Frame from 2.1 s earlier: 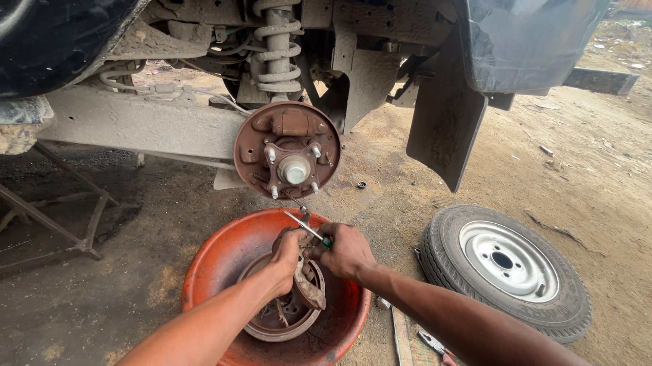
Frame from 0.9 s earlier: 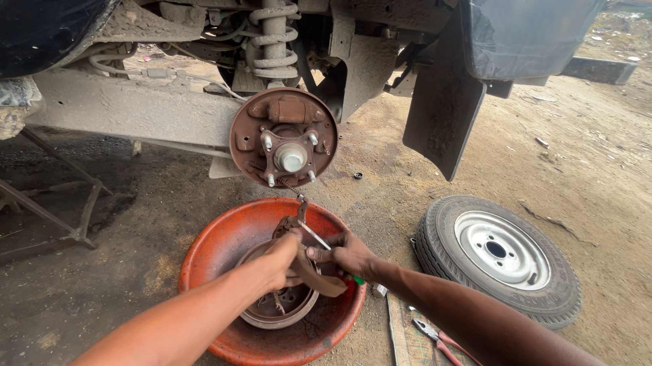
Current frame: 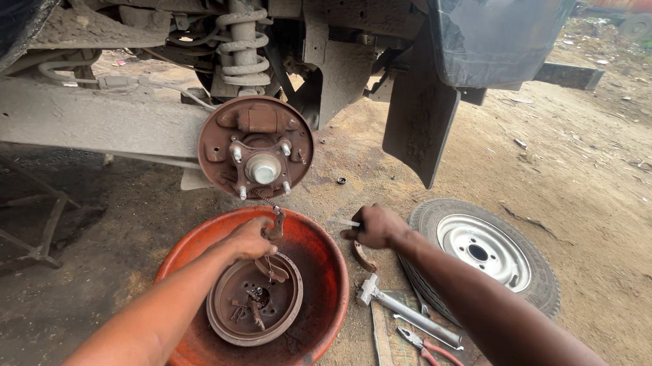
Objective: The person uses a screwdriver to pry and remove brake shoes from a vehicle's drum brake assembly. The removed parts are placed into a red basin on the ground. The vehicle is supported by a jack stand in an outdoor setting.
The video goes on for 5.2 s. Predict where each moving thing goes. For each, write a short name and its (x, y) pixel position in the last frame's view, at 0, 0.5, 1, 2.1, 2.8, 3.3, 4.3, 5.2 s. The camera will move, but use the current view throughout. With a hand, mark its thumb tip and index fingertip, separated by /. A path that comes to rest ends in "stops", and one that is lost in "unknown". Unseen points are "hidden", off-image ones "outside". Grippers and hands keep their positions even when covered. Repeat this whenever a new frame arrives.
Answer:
green-handled screwdriver: (357, 225) (300, 233) (330, 200) (301, 232) (293, 231) (298, 222) (289, 228) (293, 221)
rusty brake shoe with lever: (269, 260) (262, 287) (239, 295) (253, 273) (250, 270) (253, 273) (215, 306) (230, 297)
left hand: (274, 252)/(270, 226) (267, 264)/(265, 243) (257, 261)/(272, 242) (271, 217)/(273, 221) (262, 202)/(264, 215) (265, 200)/(268, 207) (265, 213)/(259, 222) (265, 211)/(265, 221)
right hand: (343, 232)/(358, 237) (298, 241)/(298, 220) (307, 184)/(310, 187) (281, 232)/(280, 229) (271, 237)/(275, 231) (275, 226)/(283, 227) (277, 221)/(278, 233) (277, 220)/(276, 234)

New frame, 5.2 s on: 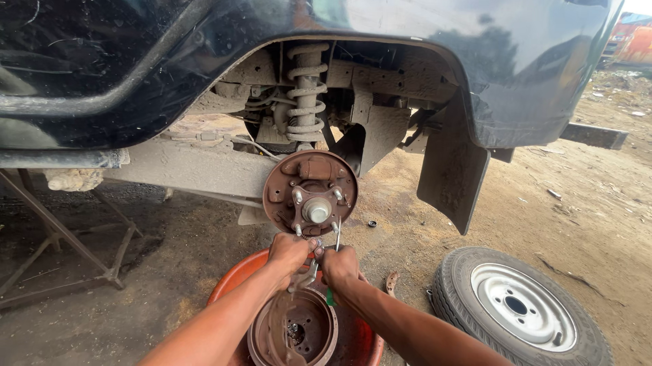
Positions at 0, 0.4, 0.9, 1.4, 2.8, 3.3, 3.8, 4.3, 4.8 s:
green-handled screwdriver: (335, 254) (369, 269) (409, 256) (367, 286) (384, 278) (368, 289) (386, 281) (425, 251) (381, 241)
rusty brake shoe with lever: (280, 320) (328, 318) (348, 311) (353, 325) (319, 295) (349, 284) (366, 295) (414, 297) (414, 297)
left hand: (314, 244)/(313, 253) (330, 261)/(313, 265) (345, 285)/(339, 286) (341, 295)/(350, 306) (311, 279)/(324, 278) (333, 277)/(344, 274) (350, 280)/(356, 289) (328, 281)/(329, 275) (295, 267)/(296, 263)
right hand: (322, 253)/(320, 265) (355, 267)/(361, 272) (390, 247)/(388, 254) (361, 299)/(343, 287) (371, 273)/(370, 278) (340, 285)/(351, 294) (370, 291)/(370, 293) (421, 261)/(427, 260) (370, 243)/(375, 249)

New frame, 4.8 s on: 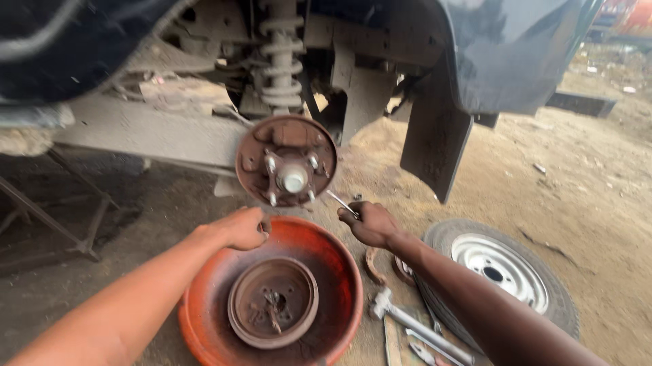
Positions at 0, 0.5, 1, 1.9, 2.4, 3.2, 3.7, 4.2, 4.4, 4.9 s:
green-handled screwdriver: (351, 211) (333, 219) (319, 212) (274, 226) (258, 230) (284, 216) (299, 208) (257, 225) (297, 217) (300, 216)
left hand: (263, 240)/(265, 236) (251, 212)/(241, 207) (234, 209)/(252, 187) (225, 189)/(227, 183) (223, 187)/(226, 181) (215, 185)/(221, 177) (214, 183)/(220, 174) (218, 184)/(222, 175) (209, 183)/(217, 173) (211, 172)/(217, 162)
right hand: (340, 213)/(346, 219) (325, 221)/(329, 216) (293, 216)/(307, 212) (294, 243)/(293, 243) (258, 242)/(263, 243) (318, 224)/(314, 208) (305, 225)/(309, 226) (270, 242)/(269, 242) (300, 234)/(306, 248) (299, 231)/(310, 220)

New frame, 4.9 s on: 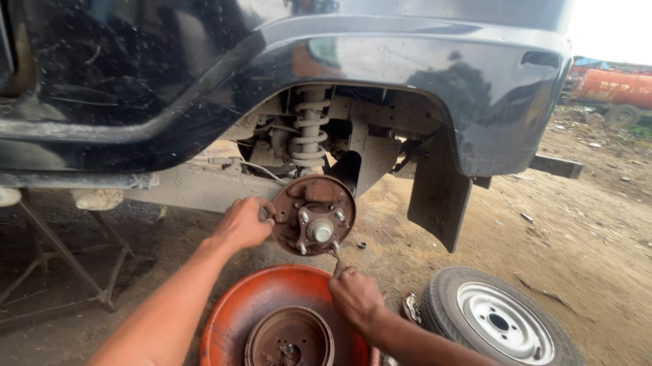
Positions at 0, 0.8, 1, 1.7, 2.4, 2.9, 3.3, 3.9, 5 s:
green-handled screwdriver: (339, 264) hidden hidden hidden hidden (286, 265) (292, 265) (293, 265) hidden
left hand: (269, 224)/(272, 215) (255, 193)/(248, 200) (259, 194)/(253, 204) (264, 207)/(256, 211) (283, 240)/(282, 250) (285, 250)/(282, 258) (283, 243)/(282, 254) (283, 246)/(285, 258) (267, 206)/(263, 211)
right hand: (339, 278)/(348, 268) (287, 269)/(294, 258) (289, 228)/(296, 230) (290, 258)/(289, 236) (286, 263)/(284, 253) (281, 269)/(290, 255) (289, 264)/(288, 257) (292, 268)/(286, 255) (320, 198)/(310, 189)

